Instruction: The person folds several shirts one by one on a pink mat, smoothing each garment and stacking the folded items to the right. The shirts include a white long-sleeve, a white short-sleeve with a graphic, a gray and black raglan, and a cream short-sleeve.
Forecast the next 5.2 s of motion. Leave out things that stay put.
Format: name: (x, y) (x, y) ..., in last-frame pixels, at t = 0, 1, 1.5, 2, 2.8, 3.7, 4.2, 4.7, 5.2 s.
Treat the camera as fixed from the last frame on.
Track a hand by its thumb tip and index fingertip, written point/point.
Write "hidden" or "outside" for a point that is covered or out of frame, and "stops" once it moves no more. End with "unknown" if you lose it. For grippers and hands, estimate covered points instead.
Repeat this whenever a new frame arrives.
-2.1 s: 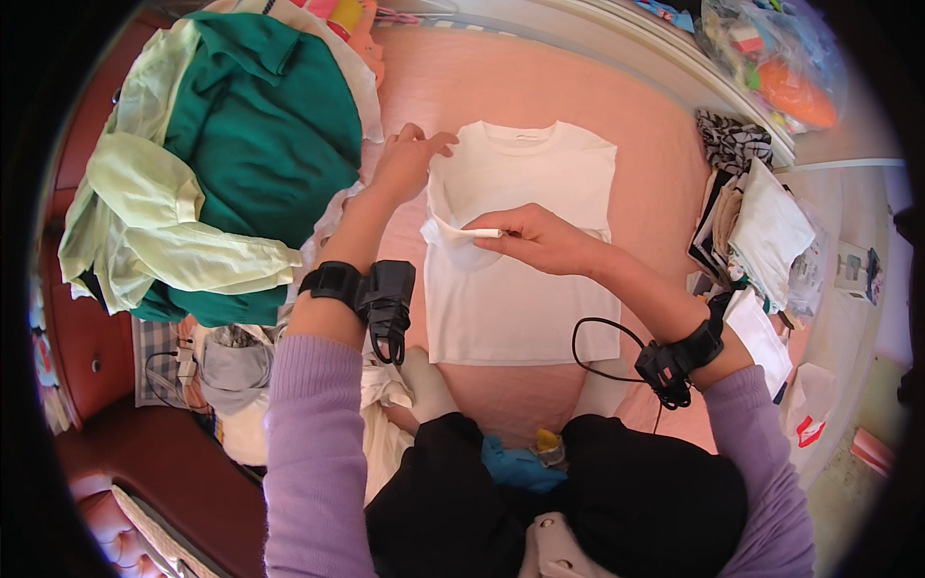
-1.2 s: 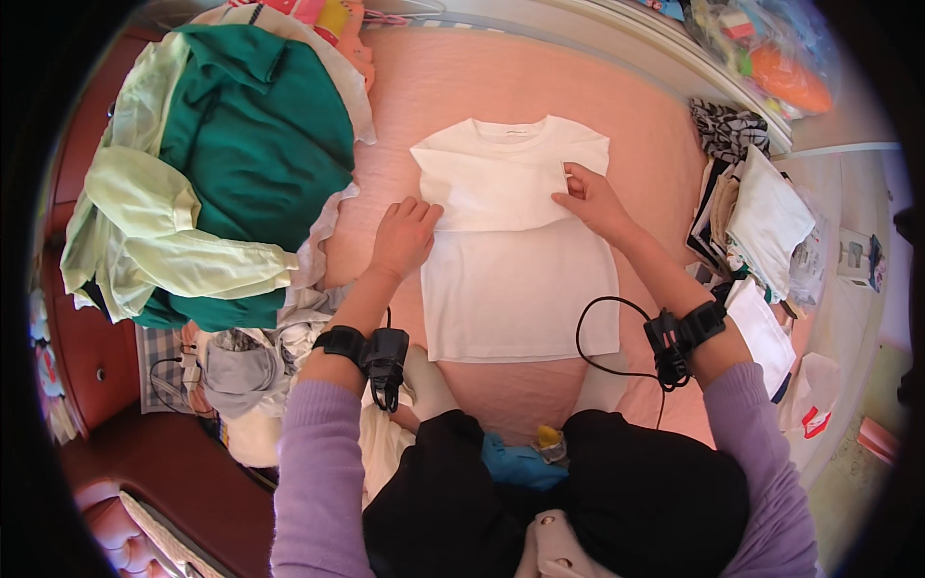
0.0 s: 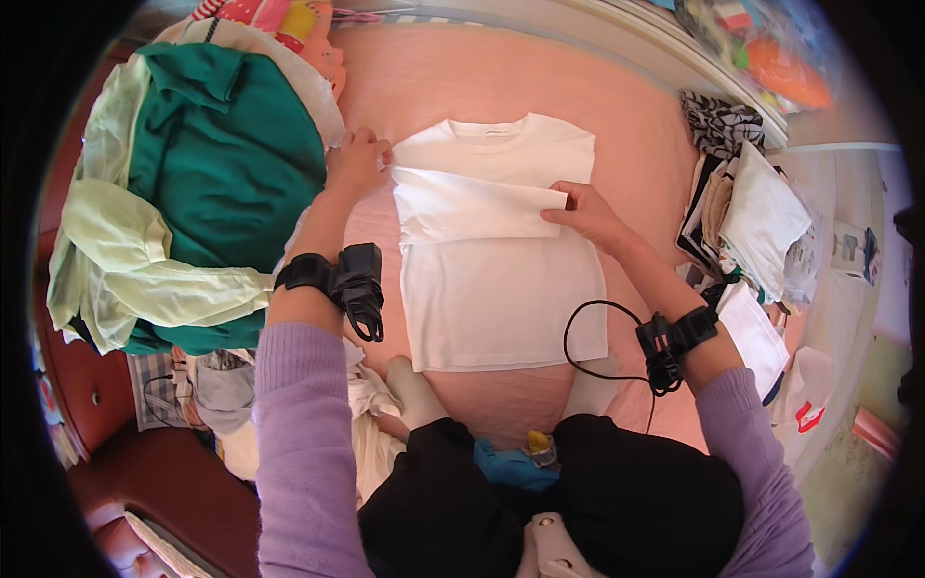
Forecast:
white long-sleeve shirt: (499, 246) (501, 245) (500, 247) (498, 249) (498, 220) (496, 219) (495, 216) (496, 183) (495, 175)
left hand: (376, 171)/(384, 161) (422, 186)/(426, 166) (445, 249)/(449, 203) (404, 312)/(432, 286) (408, 280)/(411, 290) (402, 274)/(391, 260) (411, 291)/(432, 256) (398, 183)/(398, 179) (388, 175)/(389, 166)
right hand: (542, 215)/(539, 203) (544, 206)/(544, 179) (552, 212)/(537, 186) (595, 269)/(576, 264) (598, 251)/(597, 261) (601, 263)/(608, 247) (595, 270)/(569, 246) (595, 178)/(593, 165) (606, 159)/(615, 125)

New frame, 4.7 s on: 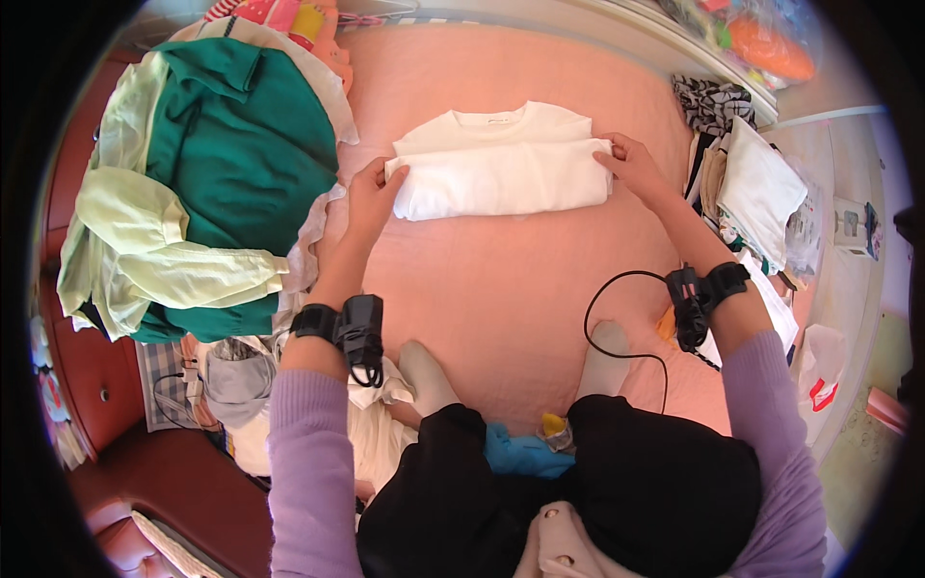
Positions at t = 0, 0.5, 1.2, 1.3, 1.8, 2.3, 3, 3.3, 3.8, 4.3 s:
white long-sleeve shirt: (500, 169) (500, 158) (498, 158) (500, 158) (498, 153) (501, 151) (497, 156) (501, 154) (732, 266) (736, 329)
left hand: (406, 172)/(406, 169) (397, 165)/(397, 157) (400, 160)/(389, 159) (401, 170)/(391, 169) (394, 159)/(389, 159) (429, 162)/(425, 136) (407, 170)/(389, 172) (406, 166)/(408, 168) (643, 208)/(642, 157) (691, 317)/(696, 278)
right hand: (595, 160)/(592, 149) (604, 142)/(610, 108) (589, 138)/(612, 121) (586, 148)/(608, 126) (591, 140)/(600, 116) (559, 146)/(567, 109) (568, 149)/(602, 127) (567, 146)/(570, 142) (782, 284)/(774, 263) (774, 353)/(778, 344)

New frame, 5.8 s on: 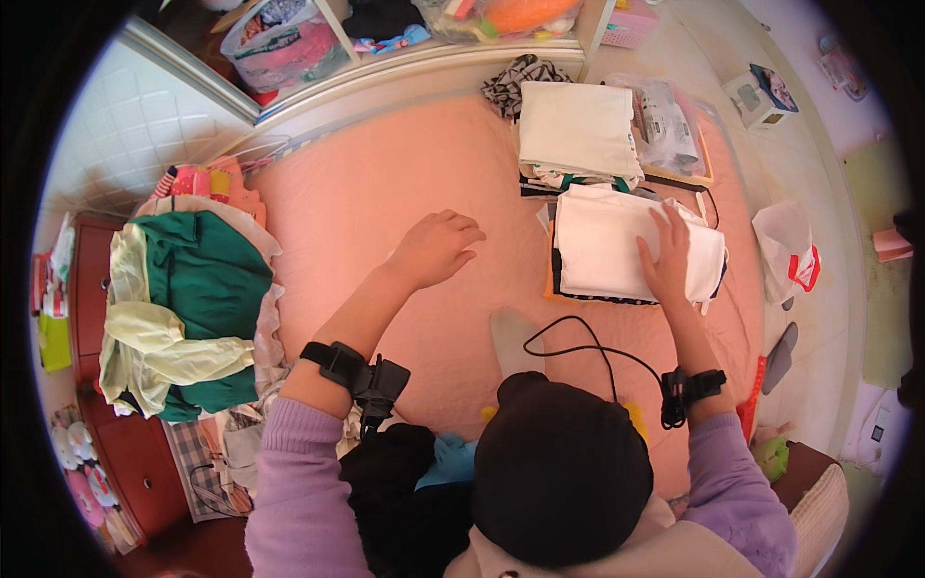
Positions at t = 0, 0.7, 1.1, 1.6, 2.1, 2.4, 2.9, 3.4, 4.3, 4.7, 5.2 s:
white long-sleeve shirt: (630, 249) (638, 250) (633, 252) (634, 256) (528, 307) stops
pale yellow zip jacket: (144, 335) (144, 335) (144, 335) (144, 335) (144, 335) (139, 334) (144, 326) (146, 317) (246, 312) (237, 289) (266, 298)
gray and black raglan shirt: hidden hidden hidden (131, 401) (131, 401) (131, 401) hidden hidden (229, 224) (220, 204) (248, 213)
left hand: (477, 259)/(490, 235) (581, 285)/(577, 272) (578, 289)/(567, 290) (454, 240)/(455, 224) (172, 352)/(164, 326) (171, 324)/(170, 311) (152, 339)/(111, 328) (116, 337)/(103, 319) (208, 297)/(213, 269) (182, 264)/(196, 243) (206, 239)/(193, 228)
right hand: (642, 239)/(650, 212) (594, 233)/(580, 206) (578, 207)/(582, 196) (575, 233)/(576, 228) (543, 153)/(531, 142) (431, 98)/(415, 95) (238, 158)/(223, 166) (256, 241)/(224, 230) (216, 172)/(239, 199) (227, 158)/(243, 180) (261, 184)/(271, 194)

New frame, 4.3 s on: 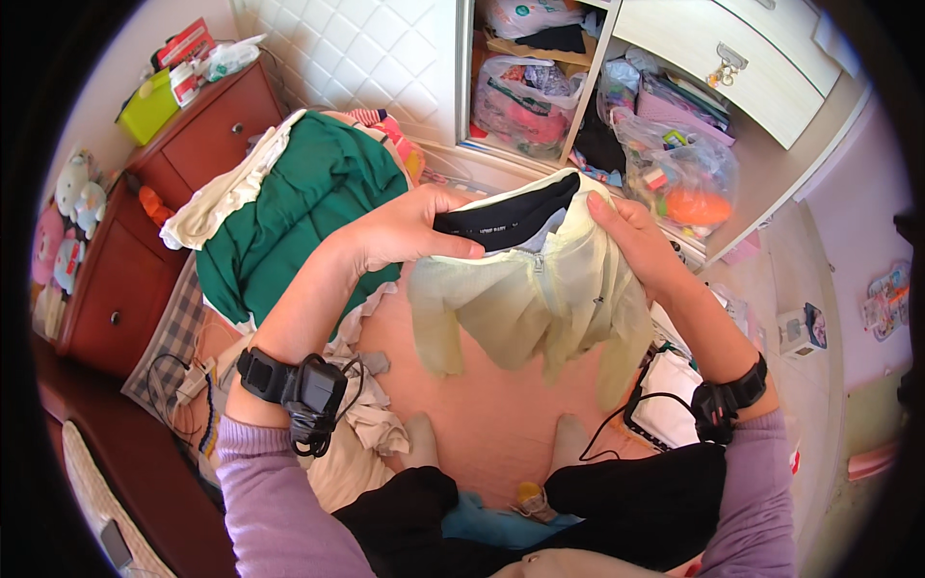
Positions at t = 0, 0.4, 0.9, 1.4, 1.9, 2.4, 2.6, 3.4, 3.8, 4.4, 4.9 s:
pale yellow zip jacket: (532, 296) (521, 274) (512, 296) (539, 305) (510, 304) (495, 309) (488, 299) (473, 291) (488, 308) (494, 290) (511, 295)
gray and black raglan shirt: (513, 221) (511, 200) (506, 223) (532, 233) (515, 226) (503, 242) (499, 247) (491, 253) (494, 242) (434, 317) (474, 308)
left hand: (481, 255)/(492, 240) (473, 210)/(482, 207) (483, 211)/(477, 192) (528, 283)/(517, 271) (521, 249)/(526, 258) (510, 229)/(509, 244) (500, 210)/(501, 226) (509, 215)/(507, 233) (520, 275)/(519, 286) (385, 303)/(387, 277) (459, 293)/(461, 285)
right hand: (589, 199)/(570, 224) (594, 198)/(574, 214) (574, 226)/(553, 232) (568, 227)/(550, 234) (531, 283)/(540, 269) (512, 272)/(517, 282) (521, 294)/(527, 299) (498, 313)/(498, 292) (499, 294)/(497, 290) (546, 267)/(532, 275) (539, 263)/(535, 262)

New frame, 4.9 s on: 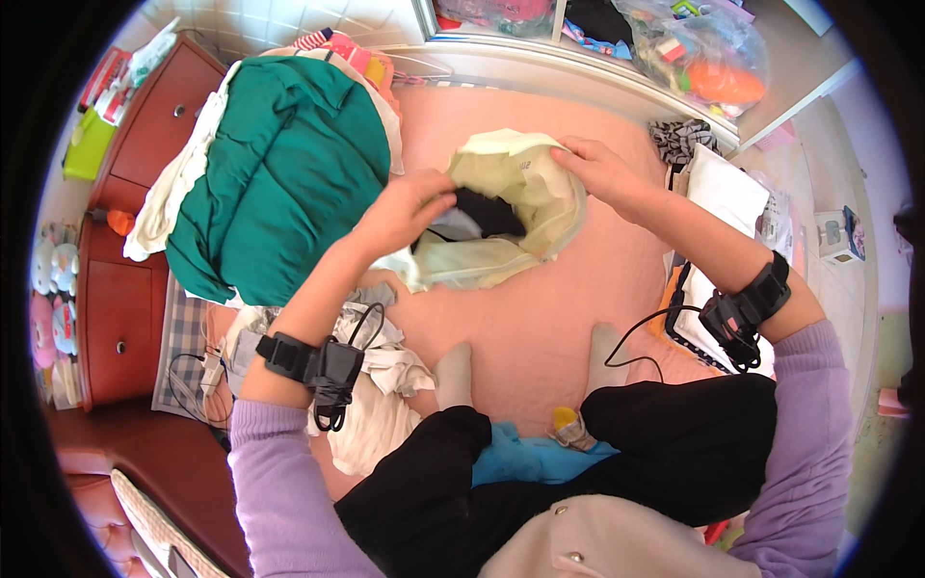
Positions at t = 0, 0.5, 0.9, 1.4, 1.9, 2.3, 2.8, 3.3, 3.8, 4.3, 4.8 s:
pale yellow zip jacket: (513, 195) (459, 246) (477, 183) (441, 217) (381, 243) (280, 299) (181, 371) (302, 314) stops
gray and black raglan shirt: (474, 217) (528, 168) (600, 94) (678, 101) (652, 103) (622, 108) (623, 140) (616, 123) (530, 126) (538, 168) (527, 243)
left hand: (449, 204)/(450, 194) (499, 199)/(486, 147) (434, 159)/(434, 142) (371, 248)/(374, 240) (300, 256)/(312, 248) (176, 307)/(198, 294) (69, 391)/(66, 373) (466, 214)/(470, 113) (402, 91)/(422, 91) (370, 124)/(370, 156) (422, 178)/(423, 163)
right hand: (542, 152)/(538, 151) (533, 104)/(516, 103) outside (720, 14)/(701, 11) (695, 15)/(676, 16) (649, 7)/(631, 12) (623, 22)/(600, 33) (622, 8)/(593, 17) (633, 73)/(620, 69) (665, 96)/(667, 113) (592, 148)/(579, 138)

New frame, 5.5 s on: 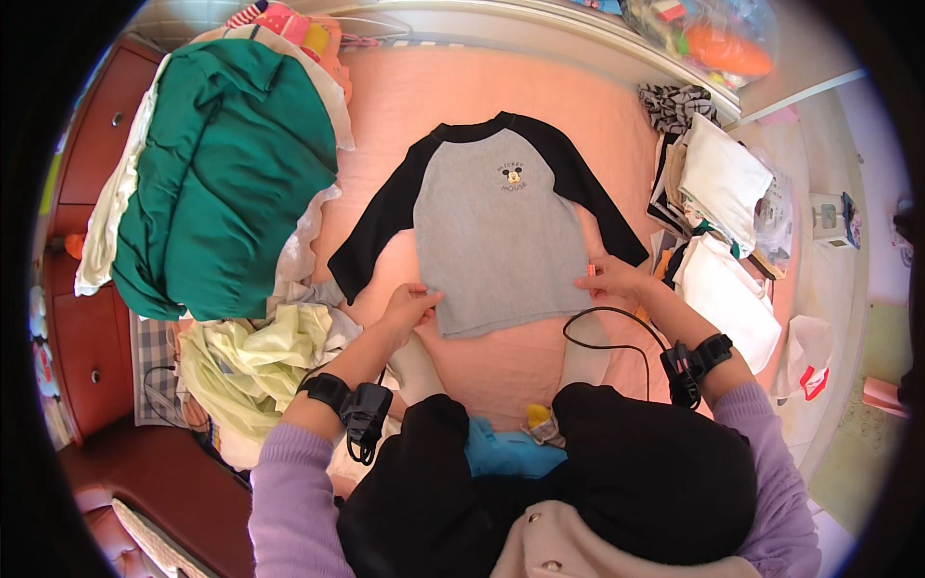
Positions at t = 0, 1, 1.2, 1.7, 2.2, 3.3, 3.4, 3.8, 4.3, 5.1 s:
left hand: (439, 294)/(427, 289) (438, 317)/(435, 300) (384, 267)/(371, 242) (328, 235)/(324, 237) (311, 233)/(302, 230) (426, 206)/(424, 184) (431, 211)/(438, 183) (354, 243)/(346, 225) (322, 239)/(325, 239) (366, 225)/(368, 228)
right hand: (574, 282)/(579, 279) (599, 291)/(606, 283) (597, 249)/(602, 242) (604, 207)/(616, 192) (632, 146)/(642, 147) (555, 161)/(546, 147) (551, 176)/(537, 155) (558, 209)/(530, 179) (497, 231)/(465, 207) (440, 235)/(418, 207)

